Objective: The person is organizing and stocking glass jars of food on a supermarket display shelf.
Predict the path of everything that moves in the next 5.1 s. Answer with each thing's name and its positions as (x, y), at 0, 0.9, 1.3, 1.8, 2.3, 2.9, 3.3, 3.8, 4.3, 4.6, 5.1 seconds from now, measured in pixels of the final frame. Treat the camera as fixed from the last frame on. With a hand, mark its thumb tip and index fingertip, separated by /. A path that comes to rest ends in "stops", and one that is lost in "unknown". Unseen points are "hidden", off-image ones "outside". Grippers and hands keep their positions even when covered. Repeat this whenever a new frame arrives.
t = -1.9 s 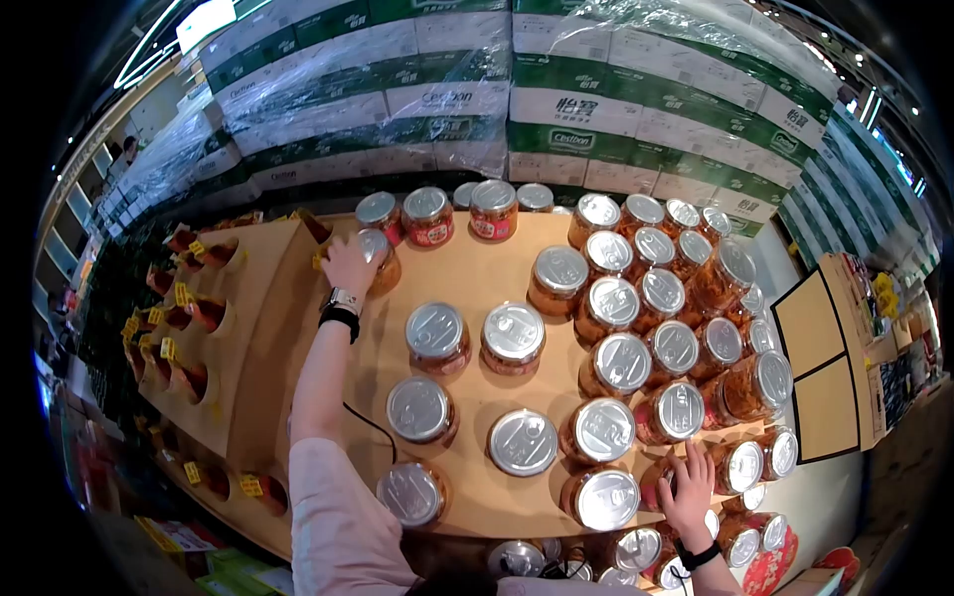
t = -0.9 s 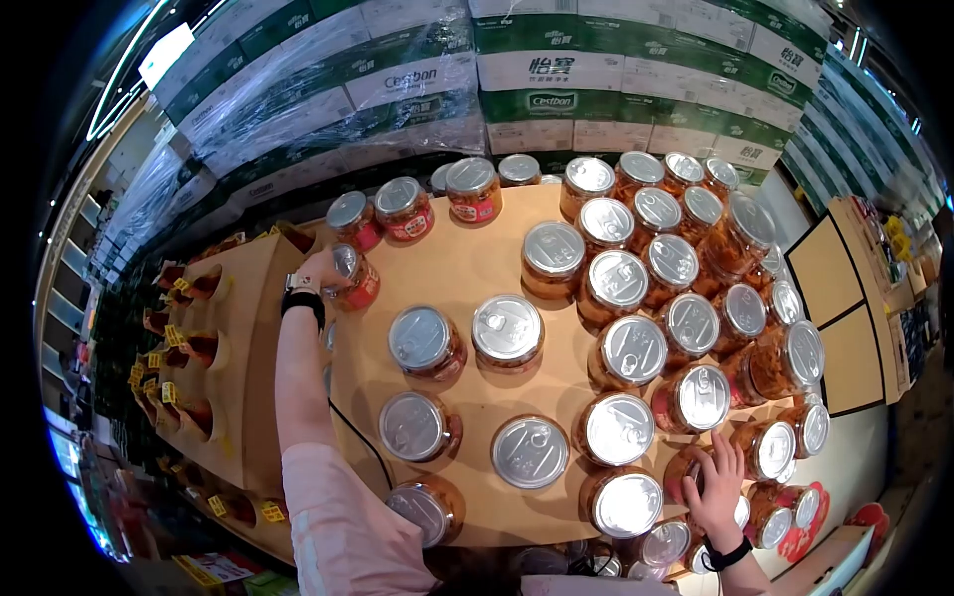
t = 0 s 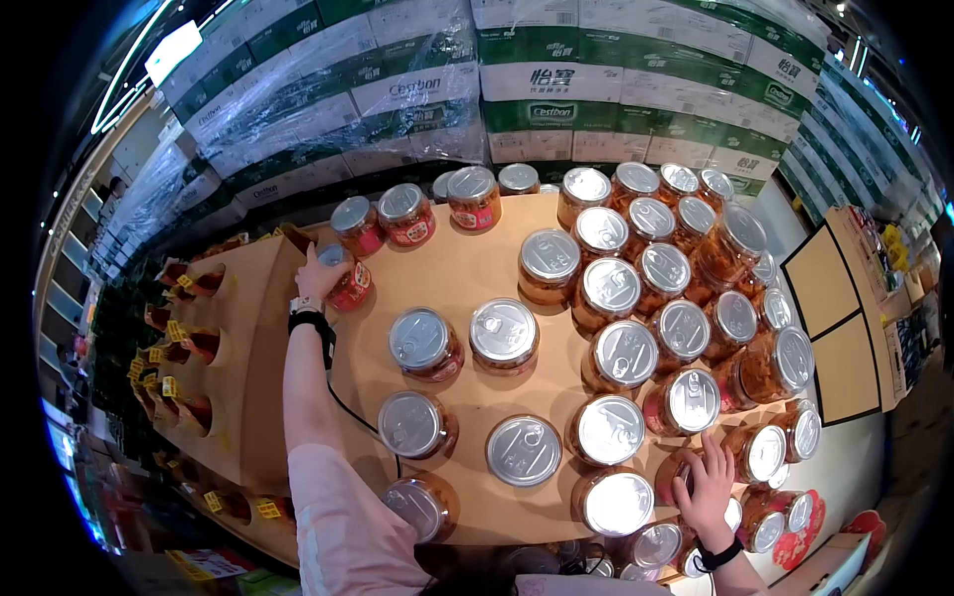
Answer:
red-labeled fruit jar with silver lid: (425, 346) (425, 346) (425, 346) (425, 346) (425, 346) (425, 346) (425, 346) (425, 346) (425, 346) (431, 346) (364, 285)

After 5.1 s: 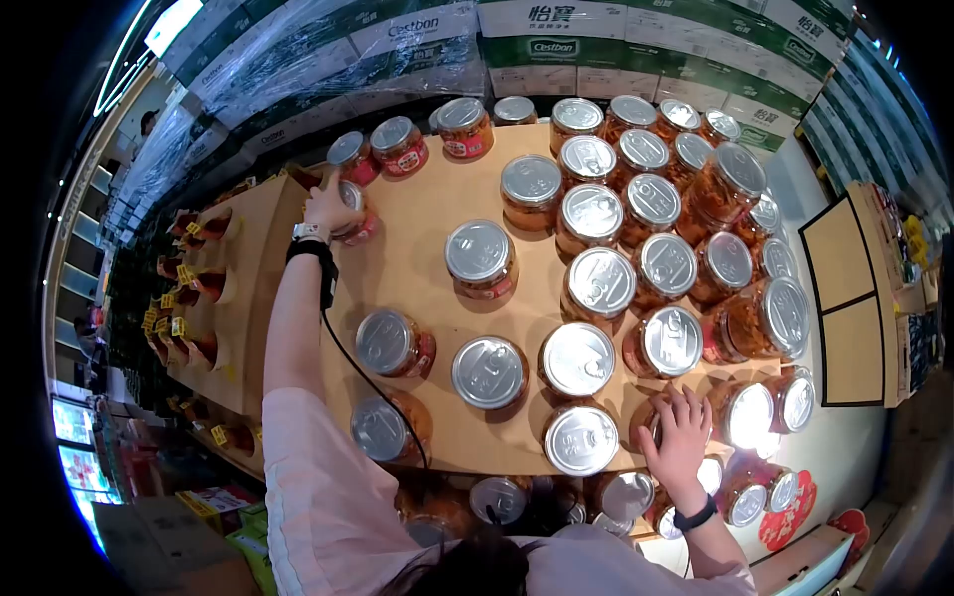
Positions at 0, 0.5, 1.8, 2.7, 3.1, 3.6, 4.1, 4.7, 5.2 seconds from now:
red-labeled fruit jar with silver lid: (394, 346) (394, 346) (332, 265) (325, 267) (325, 267) (325, 267) (332, 260) (331, 266) (334, 267)
red-labeled fruit jar with silver lid: (389, 426) (389, 426) (389, 426) (390, 419) (360, 388) (324, 321) (336, 330) (336, 330) (321, 325)
left hand: (362, 218)/(336, 166) (357, 200)/(334, 167) (338, 275)/(324, 224) (405, 445)/(362, 383) (367, 409)/(334, 351) (332, 321)/(302, 278) (347, 262)/(306, 236) (345, 270)/(300, 248) (332, 309)/(282, 293)

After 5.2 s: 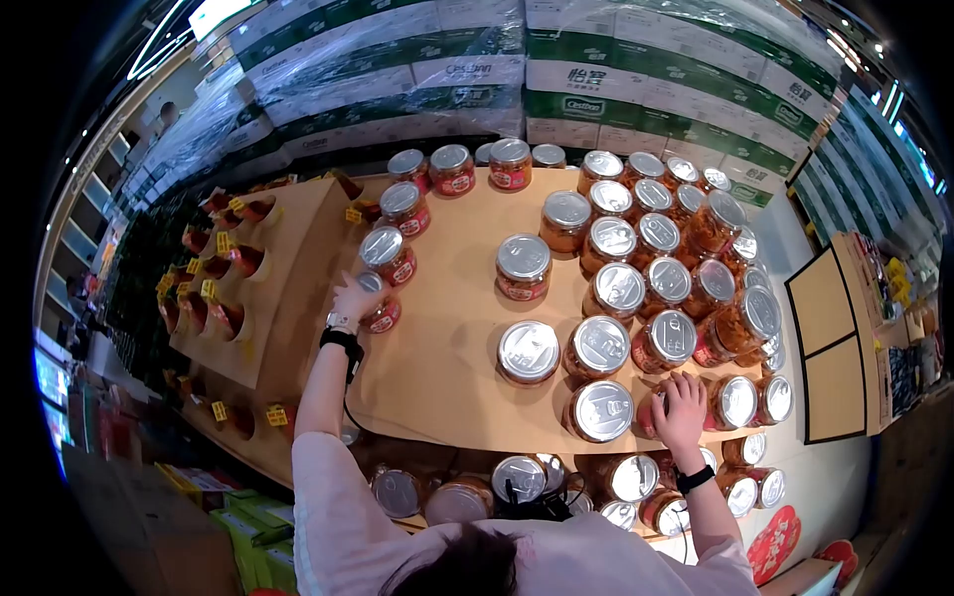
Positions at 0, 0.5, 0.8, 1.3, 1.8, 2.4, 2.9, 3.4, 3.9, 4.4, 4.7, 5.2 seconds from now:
red-labeled fruit jar with silver lid: (523, 267) (523, 267) (523, 267) (523, 267) (523, 267) (523, 267) (523, 267) (527, 267) (463, 217) (456, 202) stops
left hand: (390, 289)/(340, 269) (377, 324)/(370, 264) (386, 313)/(362, 261) (397, 282)/(359, 248) (418, 219)/(397, 185) (415, 210)/(397, 181) (432, 205)/(408, 173) (535, 285)/(531, 232) (476, 225)/(451, 181) (467, 207)/(428, 172) (500, 227)/(464, 191) (541, 378)/(528, 312)

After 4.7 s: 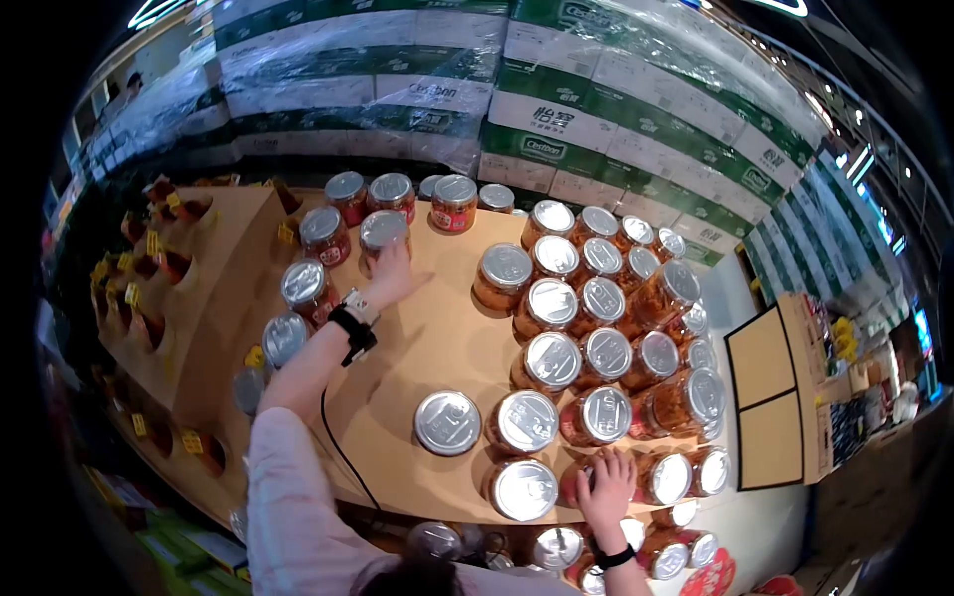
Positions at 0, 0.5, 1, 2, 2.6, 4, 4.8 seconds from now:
red-labeled fruit jar with silver lid: (447, 423) (450, 419) (383, 315) (372, 290) stops
red-labeled fruit jar with silver lid: (520, 489) (520, 489) (520, 489) (522, 489) (521, 486) (352, 352) (357, 356)
red-labeled fruit jar with silver lid: (523, 423) (523, 423) (523, 423) (523, 423) (523, 423) (523, 423) (467, 433)
left hand: (430, 279)/(397, 232) (459, 454)/(449, 385) (391, 336)/(373, 269) (524, 520)/(546, 460) (524, 518)/(550, 462) (413, 400)/(395, 330) (473, 462)/(469, 401)
right hand: (582, 474)/(595, 459) (582, 473)/(594, 460) (580, 473)/(592, 460) (583, 473)/(596, 462) (582, 474)/(594, 462) (583, 475)/(596, 461) (619, 456)/(593, 451)

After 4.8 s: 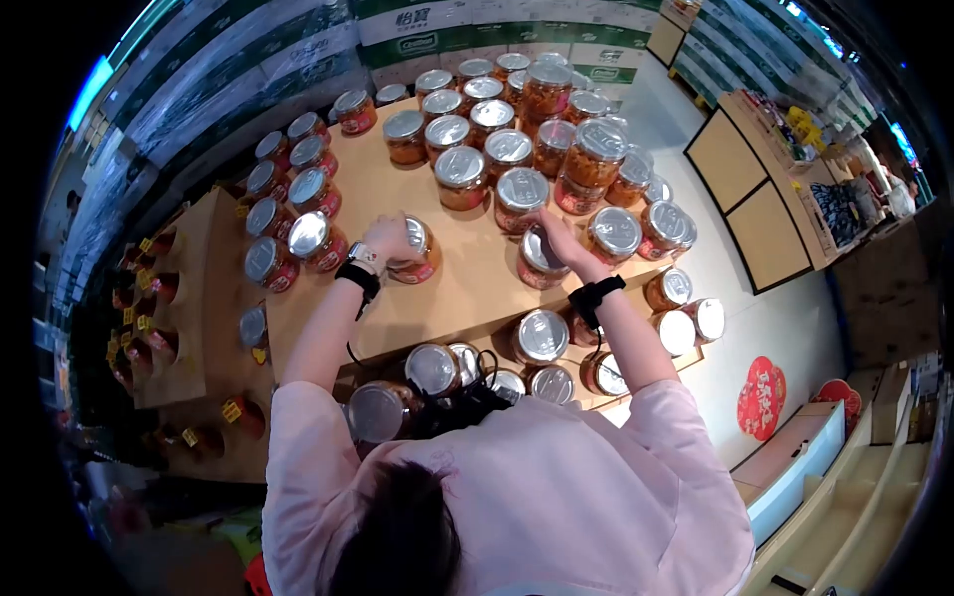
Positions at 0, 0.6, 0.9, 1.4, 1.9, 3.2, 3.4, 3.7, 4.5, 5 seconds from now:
red-labeled fruit jar with silver lid: (411, 249) (282, 334) (278, 328) (277, 322) stops
red-labeled fruit jar with silver lid: (543, 255) (539, 263) (538, 262) (539, 258) (395, 301) (322, 302) stops
left hand: (419, 264)/(400, 220) (294, 340)/(255, 310) (290, 334)/(254, 307) (289, 329)/(254, 307) (290, 328)/(256, 306) (282, 323)/(248, 302) stops
right hand: (540, 211)/(522, 221) (520, 229)/(524, 224) (518, 233)/(525, 226) (530, 269)/(538, 217) (384, 316)/(376, 266) (295, 293)/(316, 257) (316, 204)/(335, 200) (327, 146)/(325, 134) (288, 139)/(305, 101) (320, 102)/(329, 87)

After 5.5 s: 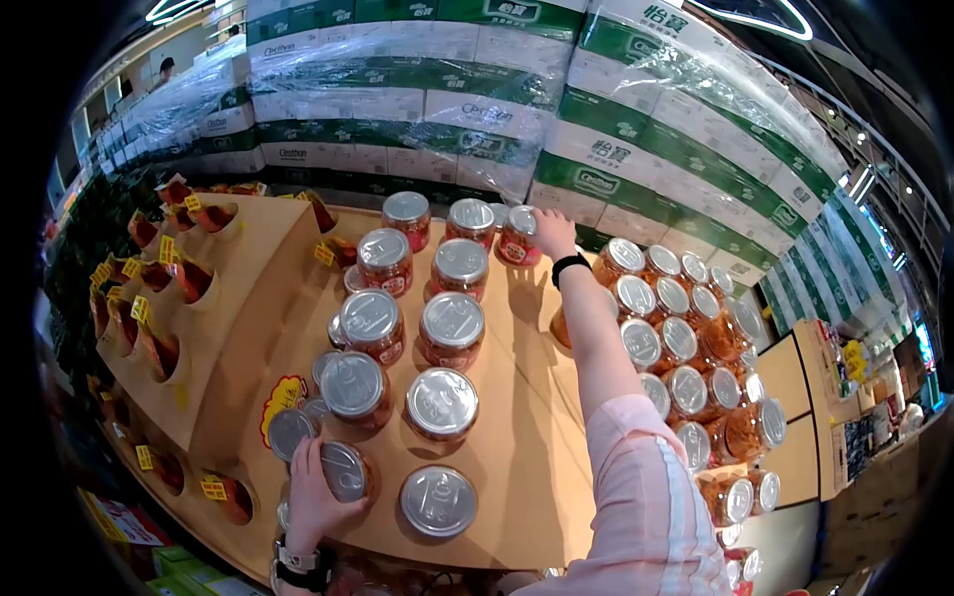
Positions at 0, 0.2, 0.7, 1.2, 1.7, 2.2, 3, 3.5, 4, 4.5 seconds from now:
red-labeled fruit jar with silver lid: (566, 323) (566, 323) (566, 323) (583, 316) (557, 337) (552, 331) (542, 285) (548, 292) (530, 283) (535, 285)
right hand: (528, 236)/(534, 213) (505, 220)/(523, 195) (513, 234)/(529, 212) (585, 321)/(577, 277) (543, 314)/(557, 274) (567, 348)/(544, 294) (548, 296)/(563, 261) (601, 390)/(606, 347) (511, 275)/(548, 244) (517, 271)/(552, 244)

